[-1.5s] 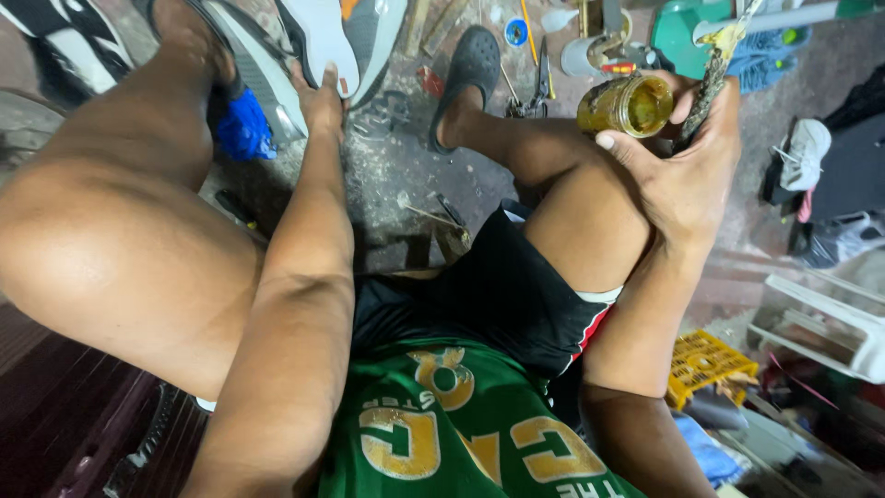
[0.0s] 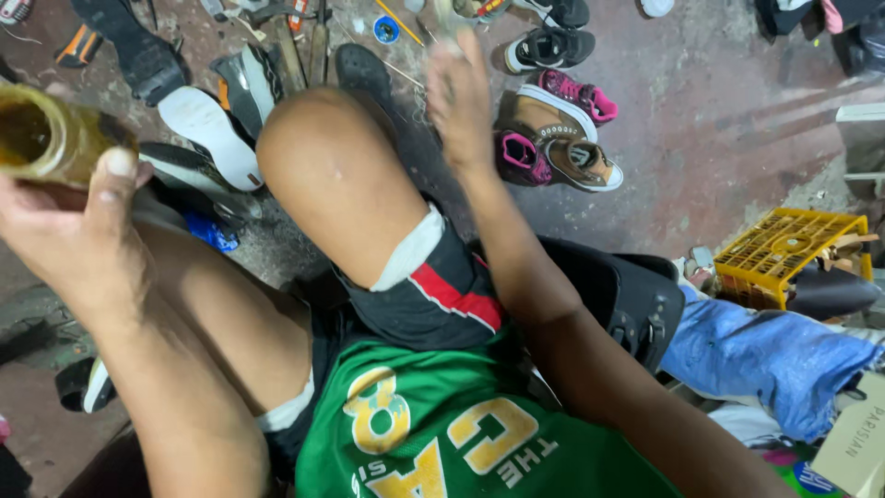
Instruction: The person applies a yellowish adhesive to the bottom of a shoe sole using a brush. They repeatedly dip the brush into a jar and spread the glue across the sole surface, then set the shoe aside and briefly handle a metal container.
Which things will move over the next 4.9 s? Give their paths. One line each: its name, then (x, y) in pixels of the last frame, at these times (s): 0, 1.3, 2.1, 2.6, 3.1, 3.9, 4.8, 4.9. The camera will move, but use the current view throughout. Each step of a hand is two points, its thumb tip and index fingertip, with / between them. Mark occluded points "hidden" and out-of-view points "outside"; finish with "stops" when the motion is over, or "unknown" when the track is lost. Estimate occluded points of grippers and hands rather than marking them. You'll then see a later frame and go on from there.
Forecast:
glass jar of yellow glue: (58, 138) hidden hidden hidden hidden (223, 225) (215, 247) (215, 247)
glue-crusted brush: (448, 19) (389, 32) (382, 29) (382, 29) (382, 29) hidden hidden hidden
rectangular metal can: hidden hidden hidden hidden outside outside (358, 116) (344, 123)
left hand: (129, 158)/(38, 109) (147, 167)/(105, 148) unknown
right hand: (451, 58)/(442, 32) (380, 34)/(392, 19) unknown

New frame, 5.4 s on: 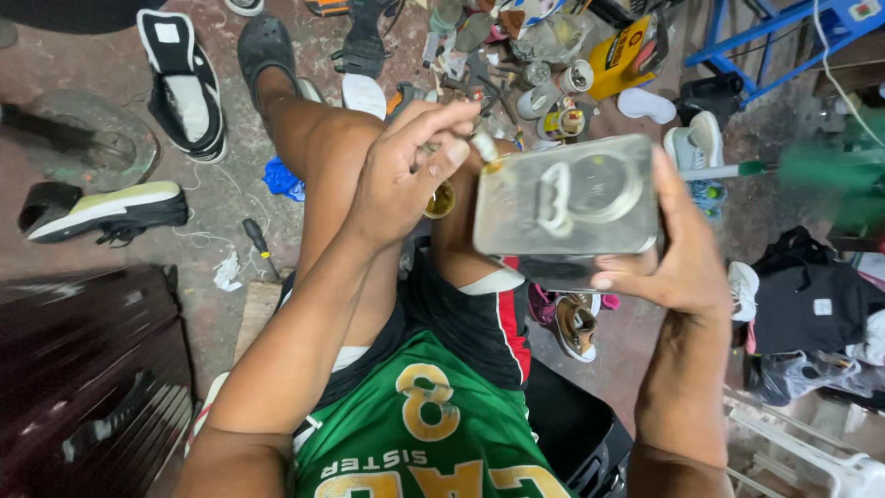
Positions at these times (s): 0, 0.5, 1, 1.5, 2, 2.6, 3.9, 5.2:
rectangular metal can: (567, 208) (560, 203) (561, 203) (550, 218) (533, 206) (530, 205) (532, 205) (540, 208)
small glue-stained plug: (484, 147) (439, 135) (403, 98) (407, 104) (390, 99) (387, 95) (416, 104) (426, 108)
left hand: (460, 153)/(472, 114) (450, 120)/(457, 114) (385, 97)/(394, 61) (376, 101)/(389, 76) (385, 97)/(405, 67) (391, 95)/(415, 70) (392, 107)/(406, 77) (391, 105)/(408, 87)
right hand: (593, 282)/(655, 142) (590, 273)/(628, 128) (603, 274)/(618, 130) (579, 275)/(588, 130) (572, 256)/(561, 107) (577, 252)/(563, 106) (571, 260)/(554, 119) (572, 271)/(562, 125)

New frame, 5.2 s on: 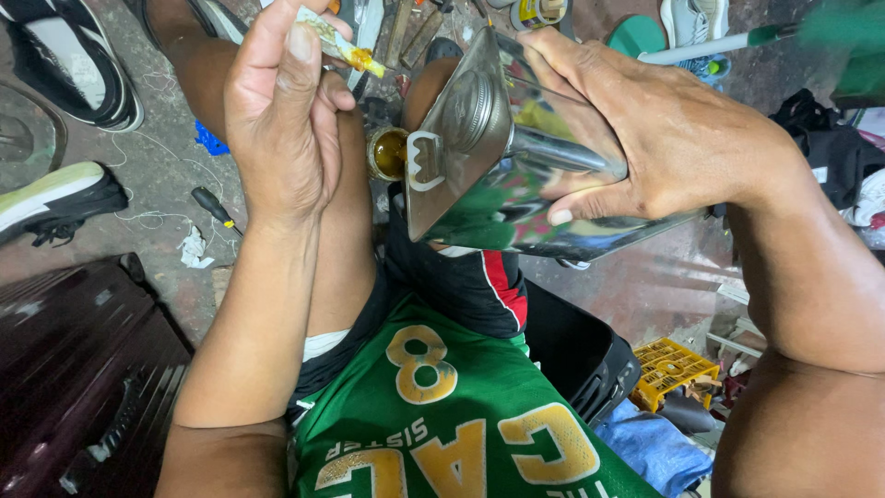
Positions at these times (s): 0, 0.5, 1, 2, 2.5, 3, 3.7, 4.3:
glass jar of yellow glue: (390, 154) (390, 154) (390, 154) (390, 154) (390, 154) (390, 154) (397, 161) (324, 134)
rectangular metal can: (519, 152) (516, 152) (517, 155) (548, 161) (546, 155) (523, 162) (545, 170) (766, 128)
small glue-stained plug: (342, 44) (339, 44) (341, 44) (404, 144) (400, 142) (423, 142) (423, 142) hidden
left hand: (297, 40)/(317, 5) (296, 40)/(311, 2) (298, 45)/(311, 4) (406, 149)/(400, 118) (412, 149)/(394, 89) (386, 189)/(376, 69) (416, 200)/(389, 81) (363, 171)/(261, 74)
right hand: (563, 222)/(536, 33) (563, 224)/(535, 35) (564, 221)/(536, 34) (596, 240)/(615, 68) (596, 227)/(614, 52) (580, 229)/(592, 63) (596, 238)/(630, 82) (800, 160)/(884, 91)

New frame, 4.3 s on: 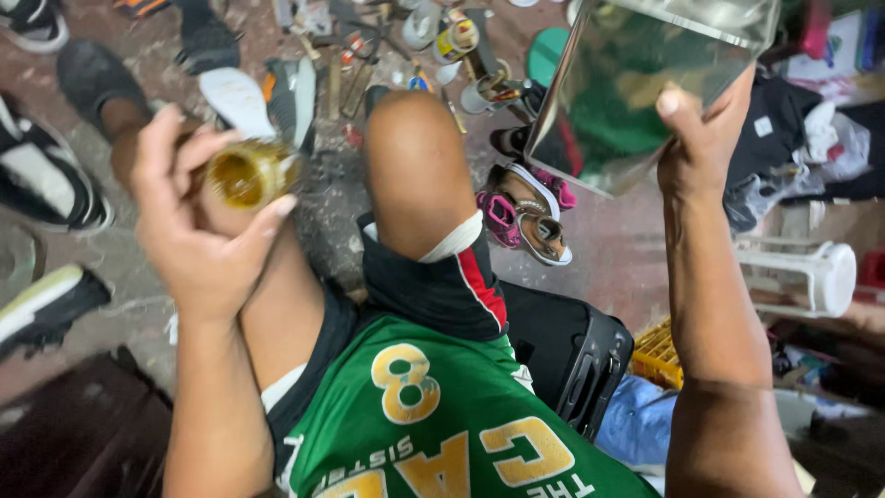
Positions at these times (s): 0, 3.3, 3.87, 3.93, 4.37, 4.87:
glass jar of yellow glue: (253, 174) hidden (325, 95) (349, 83) (404, 52) (419, 23)
glue-crusted brush: hidden (443, 71) outside outside outside outside
rectangular metal can: (643, 86) hidden outside stops
left hand: (291, 198)/(174, 129) (315, 143)/(236, 96) (355, 118)/(287, 14) (378, 110)/outside (395, 91)/outside (194, 0)/(192, 4)
right hand: (663, 101)/(715, 30) (435, 73)/(444, 69) (494, 37)/(503, 28) (482, 61)/(495, 24) (417, 67)/(445, 10) (435, 33)/(463, 5)

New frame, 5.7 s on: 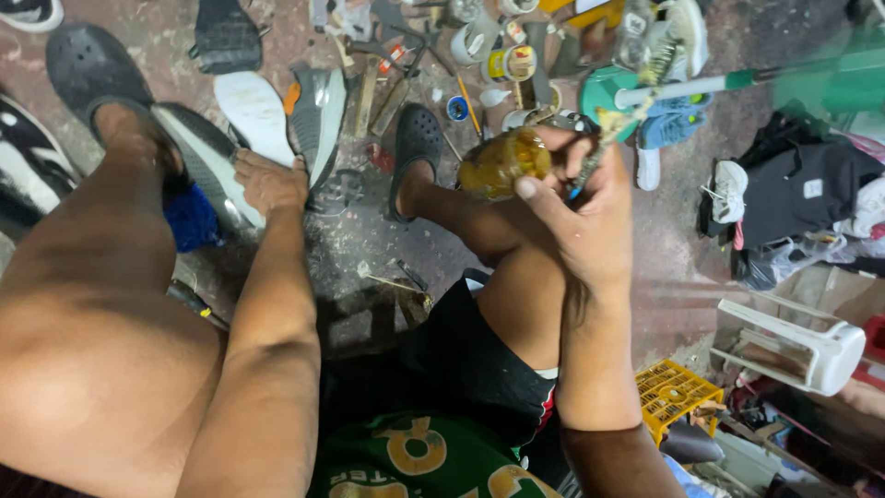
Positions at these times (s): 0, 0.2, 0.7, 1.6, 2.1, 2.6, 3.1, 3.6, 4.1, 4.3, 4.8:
glass jar of yellow glue: (505, 163) (505, 167) (469, 173) (372, 282) (320, 336) (330, 322) (338, 309) stops
glue-crusted brush: (618, 125) (621, 124) (578, 148) (406, 291) (380, 365) (325, 356) (325, 395) (316, 388) (371, 327) (393, 322) (373, 316)
sneaker with white bottom and peeled black outsole: (257, 118) (257, 119) (239, 82) outside (168, 469) (246, 418) (262, 411) (254, 429) (300, 387) (319, 380) (308, 369)
left hand: (305, 154)/(226, 144) (308, 159)/(228, 146) (298, 121)/(221, 118) outside outside outside/(17, 397) outside/(62, 315) (70, 232)/(77, 161) (108, 131)/(89, 110) (99, 122)/(59, 125) (86, 131)/(69, 140)
right hand: (523, 184)/(573, 173) (523, 187)/(573, 171) (482, 215)/(543, 193) (374, 352)/(404, 297) (309, 459)/(336, 380) (298, 450)/(314, 398) (300, 473)/(326, 427) (297, 476)/(316, 419) (342, 427)/(355, 380) (358, 418)/(364, 375) (354, 411)/(359, 371)

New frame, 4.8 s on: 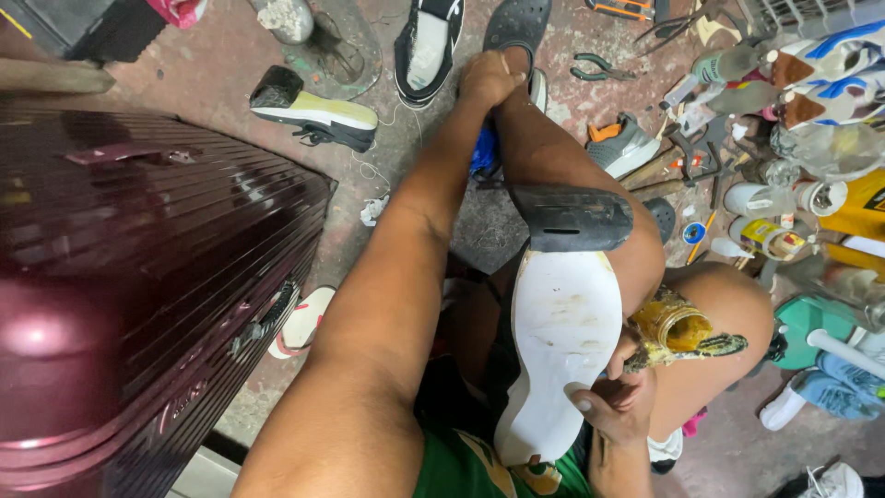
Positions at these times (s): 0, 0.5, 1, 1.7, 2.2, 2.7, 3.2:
glue-crusted brush: (672, 351) (670, 359) (663, 359) (650, 369) (763, 433) (729, 456) (806, 459)
sneaker with white bottom and peeled black outsole: (561, 339) (553, 346) (544, 344) (552, 356) (544, 375) (604, 472) (481, 441)
left hand: (536, 71)/(511, 64) (544, 69)/(523, 47) (512, 77)/(508, 103) (541, 237)/(537, 245) (510, 264)/(560, 256) (590, 388)/(606, 378) (476, 301)/(536, 302)
right hand: (577, 398)/(616, 376) (570, 400)/(613, 379) (565, 400)/(612, 381) (595, 396)/(604, 382) (728, 457)/(713, 430) (679, 482)/(671, 440) outside/(830, 489)

